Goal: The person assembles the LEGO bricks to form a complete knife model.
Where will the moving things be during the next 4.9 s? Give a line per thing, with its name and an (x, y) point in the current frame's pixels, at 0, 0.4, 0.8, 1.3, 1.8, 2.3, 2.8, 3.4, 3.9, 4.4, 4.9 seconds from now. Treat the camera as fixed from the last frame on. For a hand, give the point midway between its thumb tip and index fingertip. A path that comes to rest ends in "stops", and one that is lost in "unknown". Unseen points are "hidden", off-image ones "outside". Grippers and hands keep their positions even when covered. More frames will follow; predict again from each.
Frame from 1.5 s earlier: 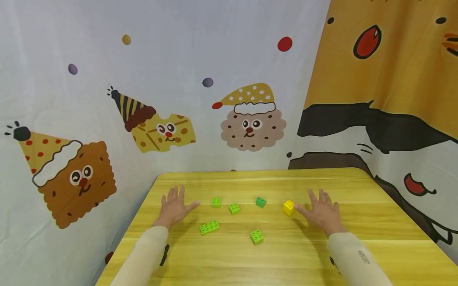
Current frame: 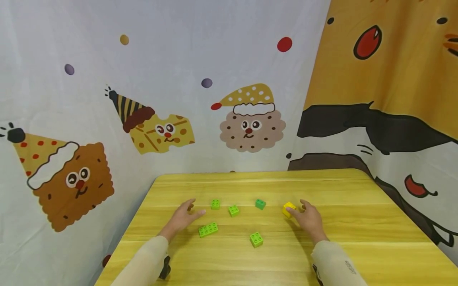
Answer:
yellow square brick: (289, 209) (289, 209) (288, 209) (277, 212) (262, 216) (254, 217) stops
long lime green brick: (208, 230) (208, 230) (208, 230) (208, 230) (209, 229) (208, 228) (210, 222) (218, 209) (229, 205) (239, 203) (246, 206)
left hand: (200, 205) (202, 212) (204, 219) (205, 224) (207, 230) (208, 233) (210, 225) (217, 211) (228, 206) (239, 205) (246, 209)
right hand: (296, 206) (295, 209) (293, 211) (282, 214) (266, 218) (258, 219) stops

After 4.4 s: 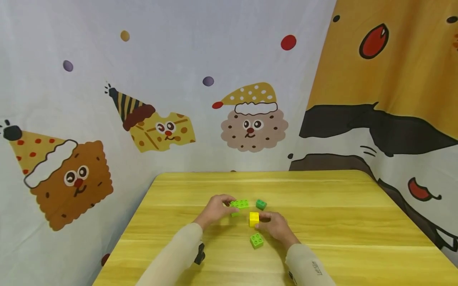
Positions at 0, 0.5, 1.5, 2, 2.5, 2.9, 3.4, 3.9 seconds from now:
long lime green brick: (240, 204) (247, 207) (254, 215) stops
left hand: (239, 206) (246, 209) (254, 216) (253, 218) (252, 219) (253, 219) (253, 219) (249, 216)

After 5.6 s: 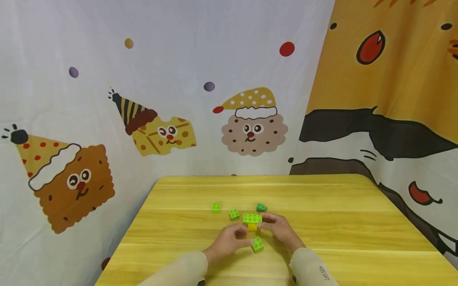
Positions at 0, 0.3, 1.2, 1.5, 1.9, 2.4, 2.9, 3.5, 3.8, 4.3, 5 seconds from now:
lime green square brick: (257, 245) (257, 245) (257, 244) (256, 243) (254, 238) (248, 224) (245, 209) (248, 208) (250, 210) (251, 212) (252, 215)
left hand: (253, 238) (256, 242) (259, 249) (257, 247) (256, 242) (250, 227) (247, 211) (250, 210) (252, 212) (253, 215) (254, 217)

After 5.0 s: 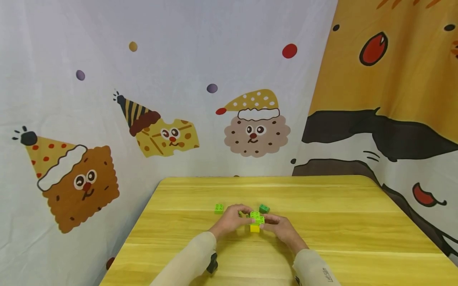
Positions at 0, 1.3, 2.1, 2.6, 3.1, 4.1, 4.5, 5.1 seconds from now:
left hand: (257, 218) (257, 218) (257, 218) (257, 217) (244, 205) (236, 212) (238, 214) (238, 217)

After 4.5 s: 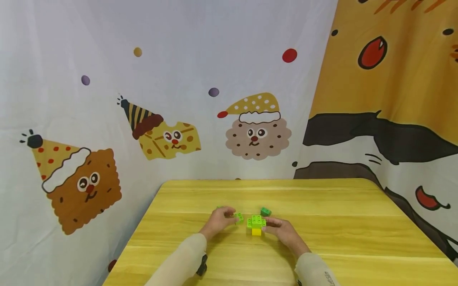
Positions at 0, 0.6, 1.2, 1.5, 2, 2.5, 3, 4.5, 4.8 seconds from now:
lime green square brick: (238, 218) (239, 217) (237, 216) (234, 211) (237, 206) (241, 202) (249, 206) (255, 213) (256, 214)
left hand: (239, 217) (239, 219) (237, 219) (235, 215) (237, 207) (242, 203) (250, 207) (255, 215) (257, 215)

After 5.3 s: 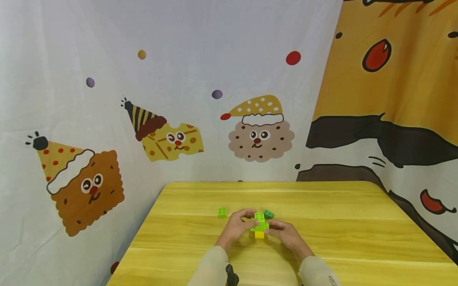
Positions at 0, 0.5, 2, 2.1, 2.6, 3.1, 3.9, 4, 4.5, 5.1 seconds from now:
left hand: (260, 218) (261, 219) (261, 219) (261, 219) (254, 211) (246, 205) (231, 201) (228, 201) (220, 206) (222, 211)

